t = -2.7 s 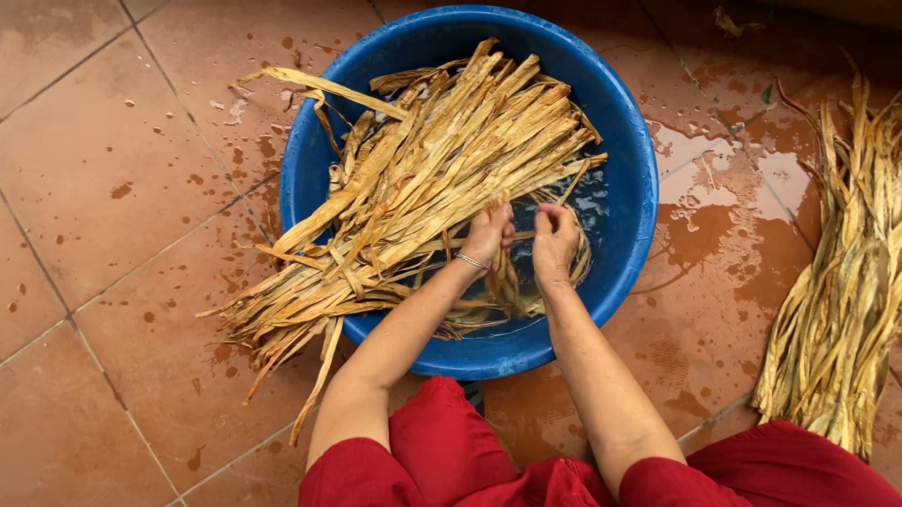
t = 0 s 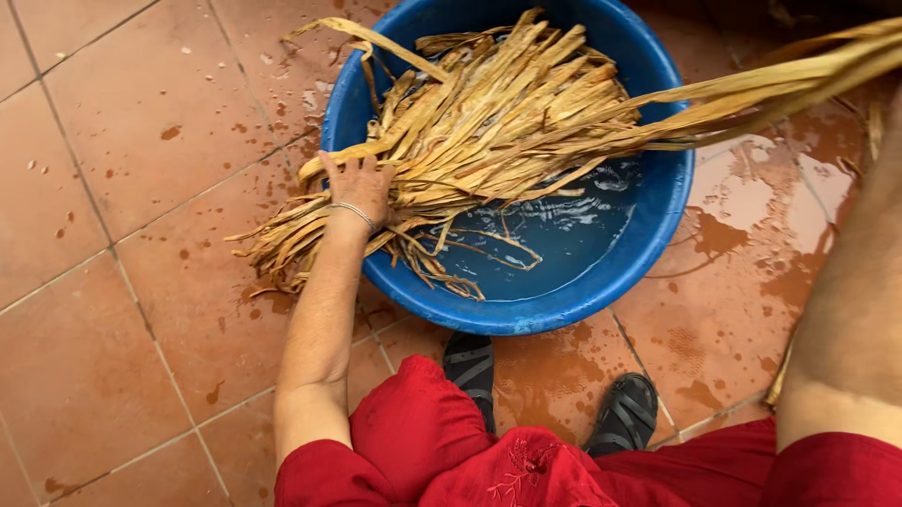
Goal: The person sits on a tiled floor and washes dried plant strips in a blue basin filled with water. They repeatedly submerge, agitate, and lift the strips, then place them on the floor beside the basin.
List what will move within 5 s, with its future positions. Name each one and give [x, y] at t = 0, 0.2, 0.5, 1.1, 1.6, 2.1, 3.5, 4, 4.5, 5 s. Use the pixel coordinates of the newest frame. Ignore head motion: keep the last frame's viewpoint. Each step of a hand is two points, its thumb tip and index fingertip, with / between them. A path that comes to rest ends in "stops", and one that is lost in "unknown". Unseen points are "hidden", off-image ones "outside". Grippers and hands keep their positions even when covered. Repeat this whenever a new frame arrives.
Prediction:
small bunch of dried plant strips: hidden [710, 107] [538, 160] [590, 152] [647, 116] [659, 141] [554, 200] [541, 234] [547, 235] [546, 210]
left hand: [401, 222]/[398, 169] [463, 258]/[487, 155] [478, 224]/[506, 198] [526, 175]/[526, 128] [590, 185]/[587, 178] [466, 164]/[464, 158] [542, 234]/[541, 223] [489, 292]/[513, 241] [518, 243]/[521, 209] [539, 226]/[527, 227]

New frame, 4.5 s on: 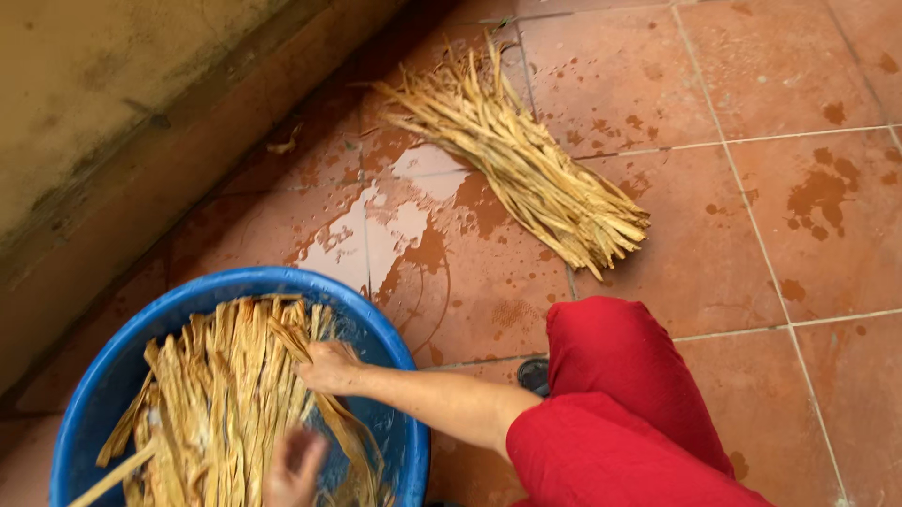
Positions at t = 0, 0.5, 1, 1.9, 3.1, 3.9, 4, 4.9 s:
small bunch of dried plant strips: [335, 415] [316, 403] [332, 416] [322, 411] [284, 277] [528, 189] [530, 190] hidden
large tied bundle of dried plant strips: [211, 430] [211, 430] [211, 430] [211, 430] [211, 430] [211, 430] [211, 430] [179, 500]
left hand: [331, 445]/[306, 423] [324, 419]/[324, 427] [344, 428]/[338, 427] [334, 437]/[329, 444] [279, 478]/[273, 488] outside outside [243, 469]/[226, 460]
right hand: [300, 371]/[313, 370] [285, 363]/[299, 344] [311, 346]/[311, 354] [309, 357]/[320, 345] [341, 165]/[345, 160] [566, 222]/[563, 208] [572, 222]/[567, 208] [426, 251]/[423, 226]

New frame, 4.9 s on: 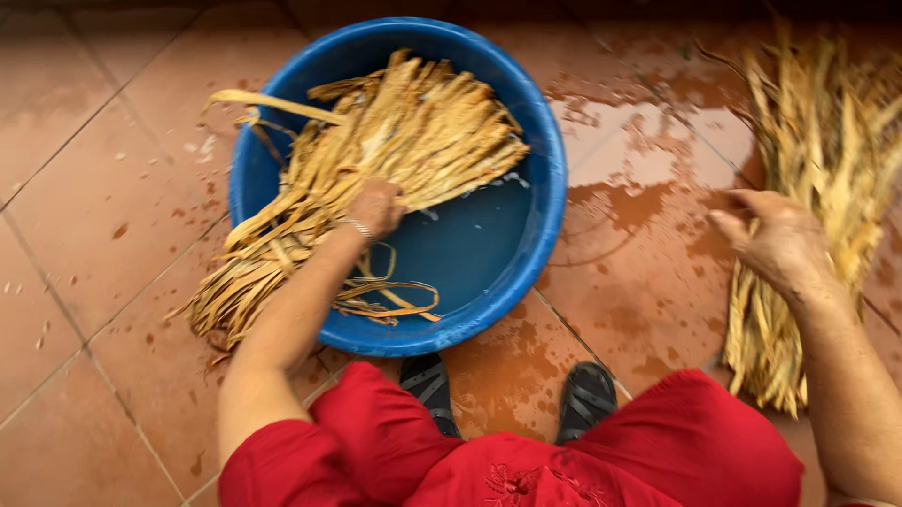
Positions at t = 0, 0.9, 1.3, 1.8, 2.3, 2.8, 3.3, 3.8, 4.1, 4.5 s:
left hand: [405, 209]/[401, 193] [433, 247]/[434, 208] [449, 194]/[441, 172] [424, 170]/[420, 179] [438, 183]/[440, 188] [446, 215]/[441, 186] [450, 218]/[450, 209] [452, 213]/[456, 198] [464, 198]/[466, 188] [472, 160]/[468, 154]
right hand: [712, 223]/[734, 199] [481, 162]/[486, 160] [498, 158]/[487, 155] [498, 157]/[491, 160] [473, 155]/[470, 150] [480, 160]/[489, 156] [509, 138]/[522, 139] [504, 139]/[502, 147] [488, 163]/[518, 152] [552, 161]/[548, 151]

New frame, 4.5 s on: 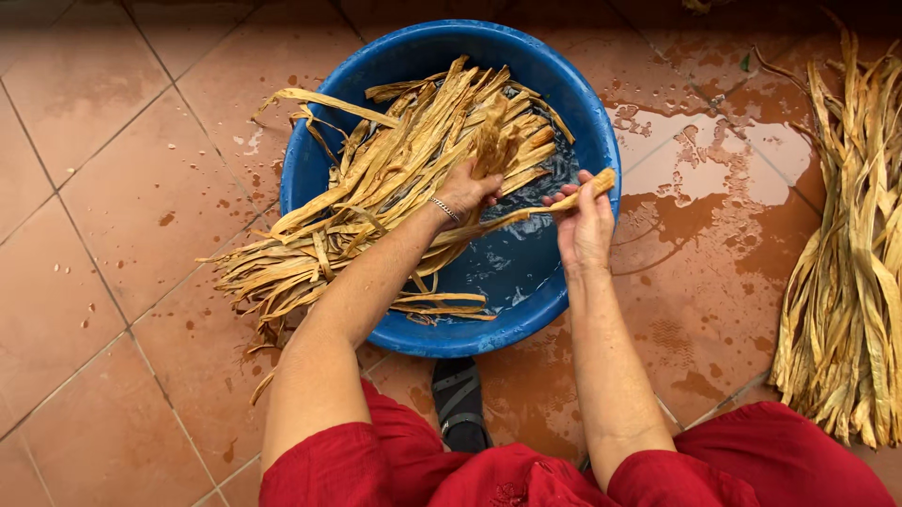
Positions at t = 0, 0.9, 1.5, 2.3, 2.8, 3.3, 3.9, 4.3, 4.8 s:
large tied bundle of dried plant strips: [402, 197] [401, 198] [406, 197] [412, 199] [422, 206] [411, 198] [381, 209] [383, 209] [371, 200]
left hand: [503, 178]/[498, 172] [511, 191]/[507, 184] [540, 235]/[529, 194] [534, 204]/[523, 188] [461, 243]/[461, 216] [410, 263]/[421, 188] [385, 305]/[400, 264] [366, 272]/[370, 226] [387, 269]/[387, 241]
right hand: [587, 183]/[583, 172] [518, 198]/[522, 195] [549, 162]/[540, 144] [510, 197]/[533, 174] [604, 153]/[583, 164] [631, 139]/[618, 150] [473, 247]/[479, 230] [536, 171]/[538, 170] [505, 198]/[508, 199]

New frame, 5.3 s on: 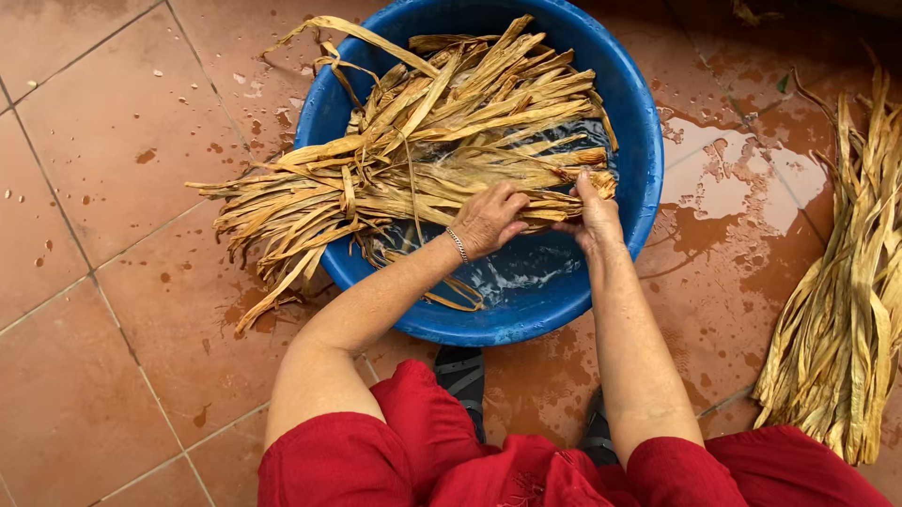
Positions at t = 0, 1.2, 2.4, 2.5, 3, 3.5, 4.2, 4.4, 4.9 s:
large tied bundle of dried plant strips: [423, 166] [436, 160] [426, 168] [427, 169] [437, 172] [465, 184] [460, 167] [478, 175] [480, 168]
left hand: [518, 228]/[522, 200] [564, 176]/[560, 172] [537, 229]/[521, 192] [533, 239]/[517, 204] [486, 259]/[478, 212] [421, 188]/[412, 168] [382, 222]/[386, 210] [405, 261]/[393, 195] [394, 216]/[389, 211]
right hand: [584, 171]/[573, 189] [564, 187]/[553, 178] [562, 189]/[548, 184] [569, 199]/[548, 193] [554, 200]/[552, 193] [597, 160]/[601, 162] [443, 218]/[402, 175] [457, 235]/[451, 208] [478, 258]/[465, 197]

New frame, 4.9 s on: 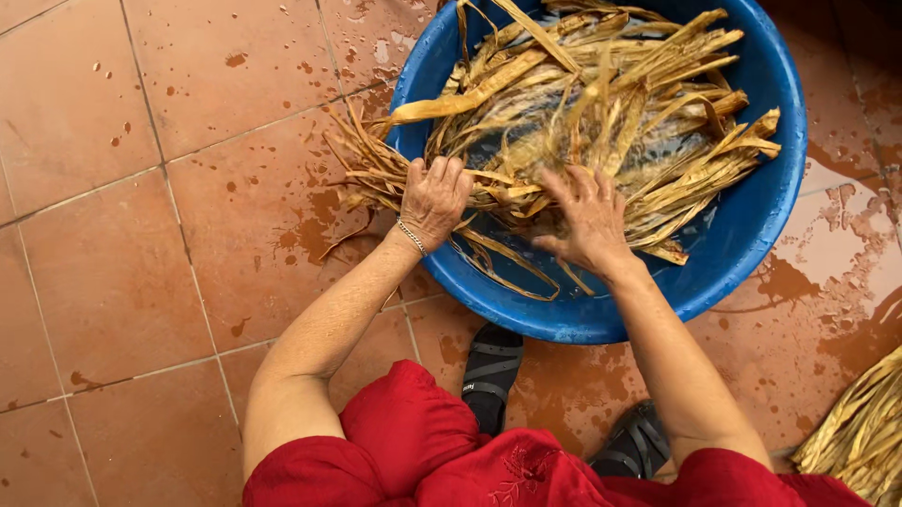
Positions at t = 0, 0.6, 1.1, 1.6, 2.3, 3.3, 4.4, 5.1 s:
large tied bundle of dried plant strips: [571, 155] [566, 173] [572, 170] [566, 167] [572, 169] [578, 158] [577, 156] [569, 151]
left hand: [465, 185]/[462, 179] [496, 242]/[487, 218] [480, 215]/[488, 213] [503, 235]/[497, 225] [509, 229]/[505, 222] [514, 210]/[520, 199] [504, 195]/[511, 181] [462, 121]/[457, 137]
right hand: [540, 248]/[544, 181] [519, 298]/[512, 261] [506, 219]/[512, 218] [532, 219]/[536, 210] [559, 210]/[567, 190] [538, 184]/[526, 158] [534, 215]/[534, 216] [542, 205]/[551, 165]

